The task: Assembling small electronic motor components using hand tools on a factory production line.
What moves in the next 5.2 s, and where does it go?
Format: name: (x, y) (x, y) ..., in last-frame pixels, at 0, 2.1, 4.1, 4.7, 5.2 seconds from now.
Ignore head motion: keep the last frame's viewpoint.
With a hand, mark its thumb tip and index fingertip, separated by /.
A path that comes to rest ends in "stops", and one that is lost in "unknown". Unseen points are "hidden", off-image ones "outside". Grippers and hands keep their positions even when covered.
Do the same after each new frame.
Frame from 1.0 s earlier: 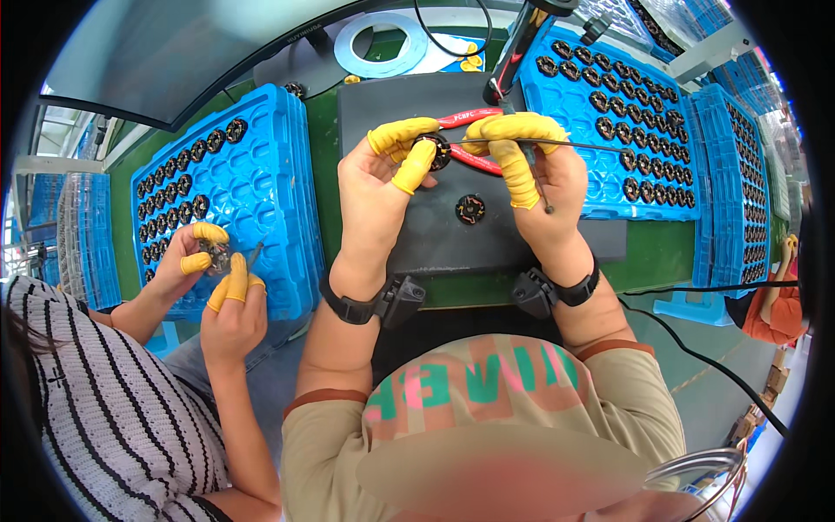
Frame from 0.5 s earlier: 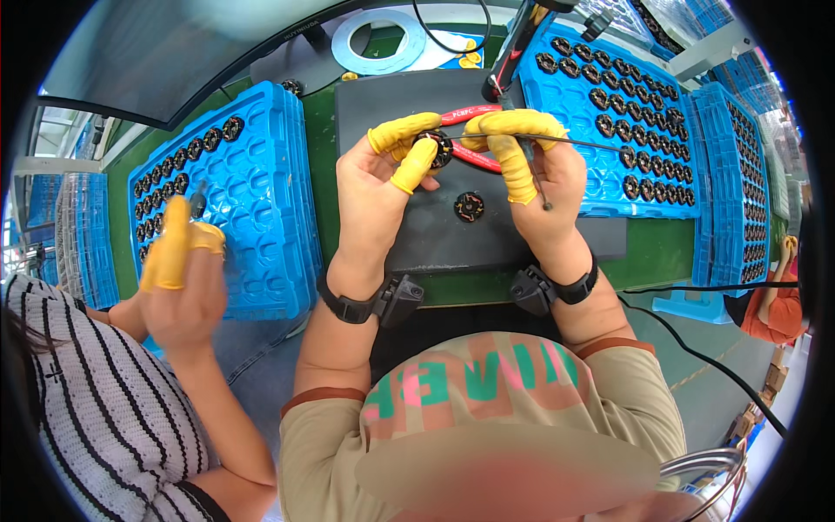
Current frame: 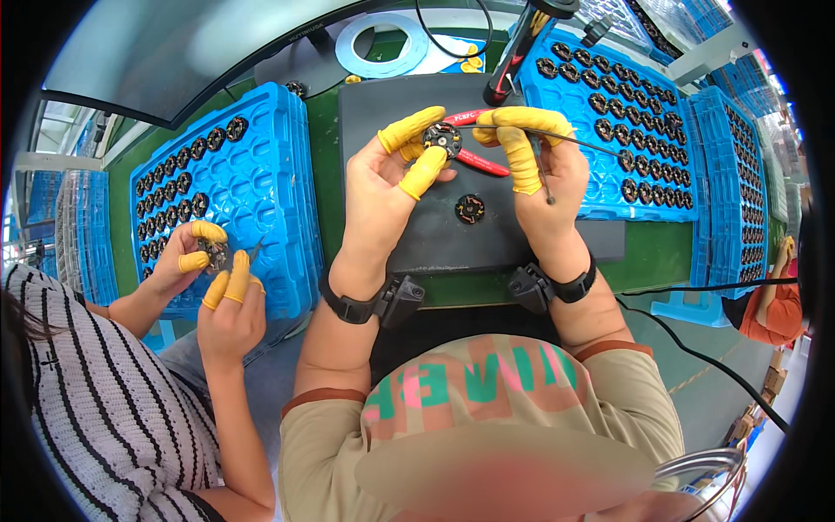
thin metal hand tools: (539, 144) (521, 150) (517, 158) (532, 154) (526, 152)
right hand: (495, 135)/(494, 118) (479, 146)/(480, 125) (475, 155)/(476, 134) (486, 147)/(487, 127) (480, 147)/(485, 131)

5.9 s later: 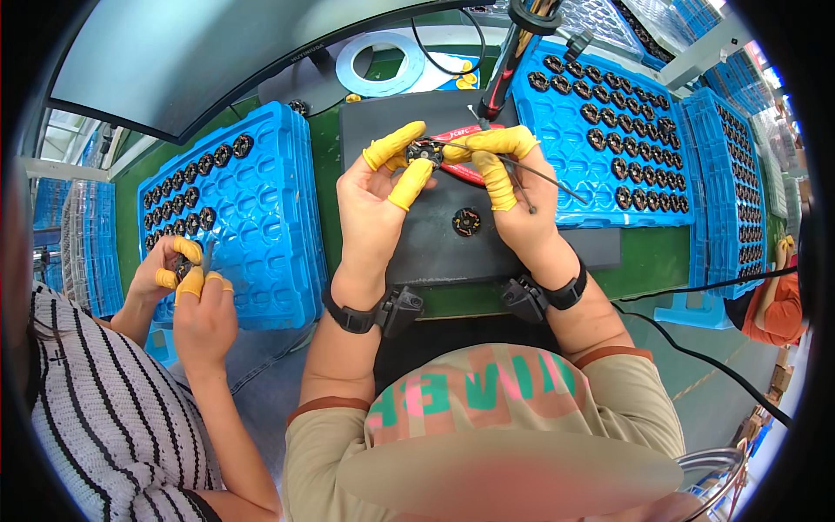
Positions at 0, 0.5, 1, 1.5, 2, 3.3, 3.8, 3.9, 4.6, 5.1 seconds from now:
round black motor end cap: (424, 153) (427, 150) (424, 147) (424, 146) (428, 146) (433, 153) (418, 151) (439, 150) (448, 144) (434, 145)
thin metal hand tools: (513, 163) (513, 161) (495, 208) (507, 185) (510, 179) hidden (509, 164) (530, 176) (534, 155) (537, 155)
left hand: (429, 169)/(418, 128) (445, 178)/(422, 123) (440, 174)/(412, 121) (439, 174)/(409, 123) (441, 174)/(411, 124) (445, 181)/(423, 129) (435, 176)/(412, 126) (451, 173)/(428, 124) (456, 157)/(447, 120) (441, 151)/(429, 118)
right hand: (472, 161)/(468, 146) (472, 155)/(471, 142) (454, 188)/(456, 164) (463, 179)/(466, 154) (470, 169)/(471, 149) unknown

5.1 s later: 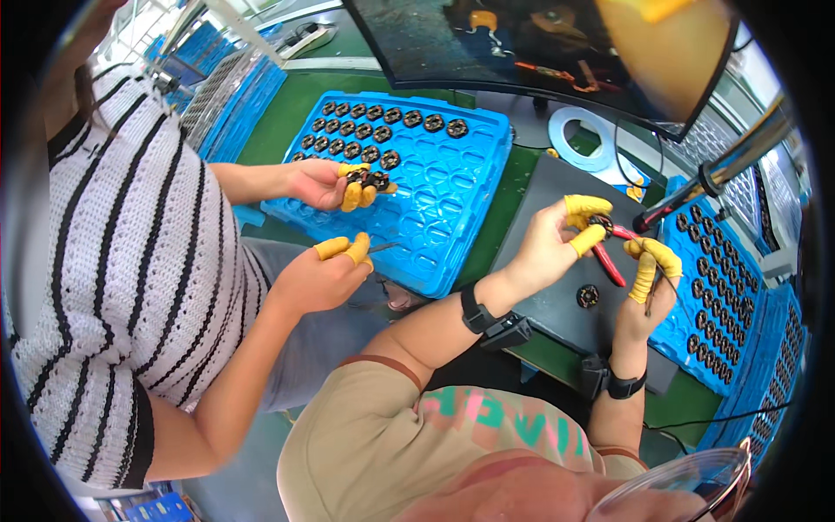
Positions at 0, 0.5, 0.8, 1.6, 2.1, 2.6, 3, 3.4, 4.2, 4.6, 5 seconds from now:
round black motor end cap: (600, 226) (578, 193) (490, 161) (356, 179) hidden hidden hidden hidden hidden hidden hidden
round black motor end cap: (587, 296) (587, 296) (587, 296) (589, 292) (613, 257) (607, 245) (533, 256) hidden hidden hidden hidden
thin metal hand tools: (659, 274) (705, 273) hidden hidden hidden hidden hidden hidden hidden hidden hidden
left hand: (603, 234)/(607, 205) (581, 207)/(574, 168) (470, 172)/(490, 151) (332, 205)/(353, 168) (589, 251)/(601, 212) (593, 256)/(607, 231) (549, 259)/(556, 230) (196, 502)/(192, 501) outside outside (114, 454)/(108, 465)
right hand: (645, 257)/(647, 247) (700, 258)/(708, 252) (671, 251)/(680, 258) (583, 297)/(596, 272) (594, 266)/(613, 240) (608, 253)/(621, 239) (624, 242)/(622, 229) (615, 215)/(612, 201) (593, 209)/(592, 194) (600, 210)/(600, 193) (591, 211)/(593, 198)

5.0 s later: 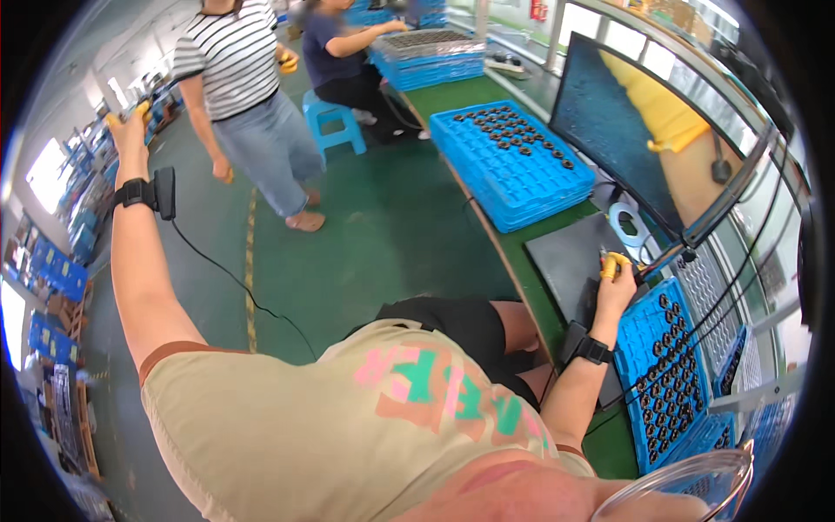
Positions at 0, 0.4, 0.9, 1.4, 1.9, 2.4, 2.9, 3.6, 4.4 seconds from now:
left hand: (142, 110)/(118, 116) (109, 212)/(101, 227) (124, 181)/(125, 184) (116, 194)/(103, 209) (90, 297)/(93, 300) (65, 350)/(70, 358) (80, 333)/(81, 346) (97, 277)/(91, 288) (157, 152)/(147, 140)

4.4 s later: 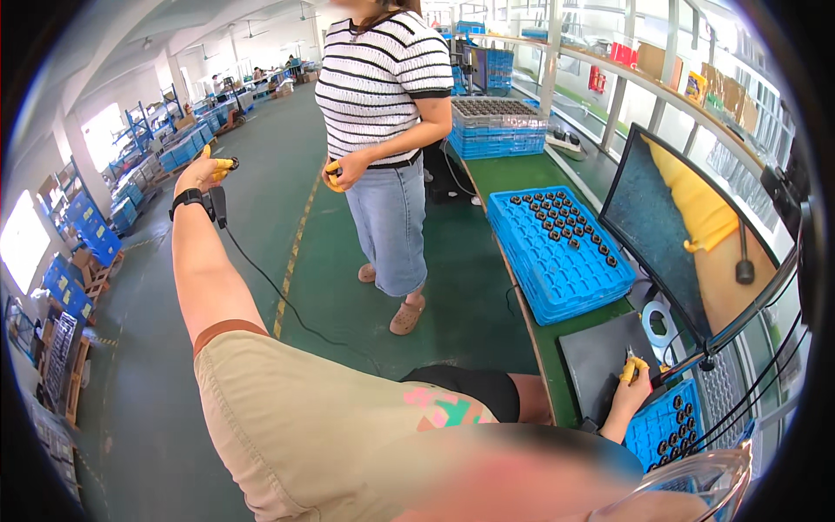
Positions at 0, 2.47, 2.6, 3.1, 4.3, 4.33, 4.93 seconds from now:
round black motor end cap: (232, 164) (455, 367) (453, 371) (454, 374) (576, 374) (584, 371) (622, 373)
left hand: (219, 164)/(211, 148) (453, 377)/(462, 371) (453, 383)/(460, 371) (454, 385)/(461, 375) (565, 389)/(589, 363) (574, 387)/(597, 360) (465, 175)/(452, 162)

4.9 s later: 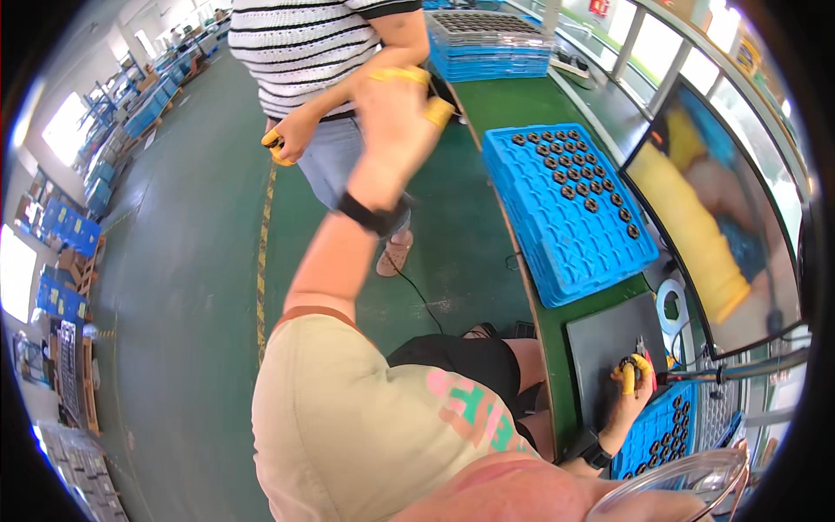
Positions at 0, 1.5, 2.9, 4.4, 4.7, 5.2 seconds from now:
round black motor end cap: (629, 367) (625, 366) (630, 367) (619, 356) stops
left hand: (450, 115)/(432, 97) (521, 40)/(483, 10) (457, 378)/(477, 331) (495, 366)/(517, 350) (548, 396)/(564, 391) (603, 363)/(621, 350)
right hand: (629, 366)/(633, 356) (625, 367)/(631, 360) (631, 365)/(635, 359) (629, 361)/(637, 353) (637, 368)/(642, 358) (645, 374)/(649, 367)

